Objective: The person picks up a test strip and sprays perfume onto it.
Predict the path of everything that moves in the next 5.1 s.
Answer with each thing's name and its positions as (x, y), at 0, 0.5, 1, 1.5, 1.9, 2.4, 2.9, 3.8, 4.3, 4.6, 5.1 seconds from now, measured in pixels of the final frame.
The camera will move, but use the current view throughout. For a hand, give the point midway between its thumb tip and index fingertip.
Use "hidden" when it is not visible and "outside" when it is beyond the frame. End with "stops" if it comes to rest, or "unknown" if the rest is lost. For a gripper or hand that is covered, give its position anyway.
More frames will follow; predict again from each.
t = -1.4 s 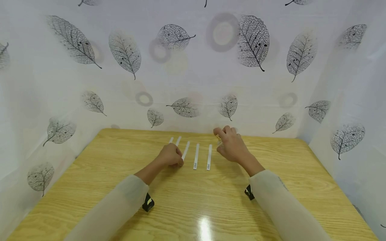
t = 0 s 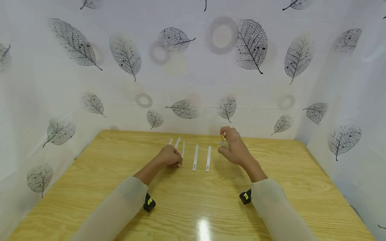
white paper test strip: (183, 153) (182, 152) (185, 148) (192, 148) (201, 148) (208, 146) (210, 147) (213, 147) stops
left hand: (180, 162) (179, 160) (181, 157) (190, 155) (198, 156) (204, 155) (206, 155) (209, 158) stops
right hand: (220, 141) (220, 142) (220, 139) (223, 135) (224, 134) (225, 134) (224, 135) (223, 137) stops

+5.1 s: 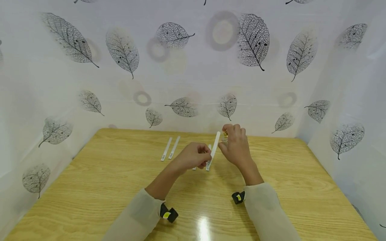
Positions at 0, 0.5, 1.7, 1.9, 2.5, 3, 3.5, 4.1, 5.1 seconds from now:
white paper test strip: (215, 147) (215, 146) (214, 146) (212, 145) (200, 144) (191, 146) (187, 148) (185, 149) (183, 150)
left hand: (211, 158) (212, 158) (211, 157) (209, 155) (198, 151) (189, 152) (185, 153) stops

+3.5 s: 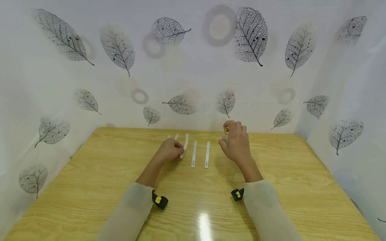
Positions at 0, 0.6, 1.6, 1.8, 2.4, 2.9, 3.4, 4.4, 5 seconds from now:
left hand: (184, 151) (181, 153) (181, 152) (184, 152) (193, 159) (193, 163) (192, 163) (187, 161) (187, 160)

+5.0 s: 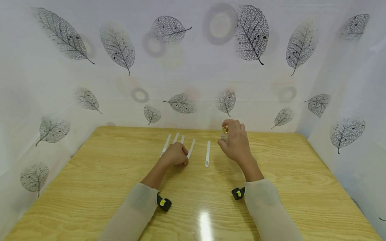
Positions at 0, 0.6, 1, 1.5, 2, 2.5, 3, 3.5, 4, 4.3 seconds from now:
small glass perfume bottle with gold sprayer: (225, 133) (224, 133) (222, 134) (219, 133) (217, 131) hidden hidden hidden hidden hidden
white paper test strip: (191, 150) (190, 146) (188, 143) (188, 142) (195, 143) (199, 145) stops
left hand: (187, 159) (186, 154) (185, 151) (184, 149) (189, 152) (194, 153) stops
right hand: (222, 132) (221, 133) (220, 133) (217, 132) (215, 130) (213, 133) stops

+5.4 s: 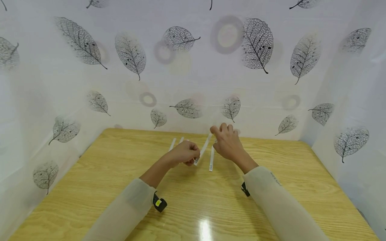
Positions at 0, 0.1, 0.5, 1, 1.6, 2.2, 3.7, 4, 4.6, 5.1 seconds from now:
white paper test strip: (204, 148) (204, 148) (203, 149) (201, 149) (197, 151) (196, 151) (198, 143) stops
left hand: (198, 156) (198, 156) (198, 156) (197, 157) (194, 156) (193, 157) (201, 165) (207, 168) (207, 170) (204, 167)
right hand: (215, 137) (215, 137) (217, 137) (219, 137) (220, 140) (223, 143) (225, 145) stops

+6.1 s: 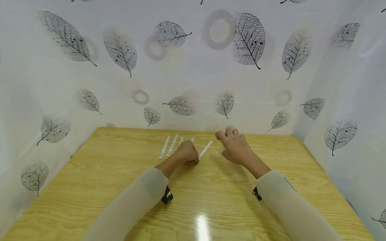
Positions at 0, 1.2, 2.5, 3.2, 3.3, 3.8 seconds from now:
right hand: (220, 145) (220, 140) (216, 133) stops

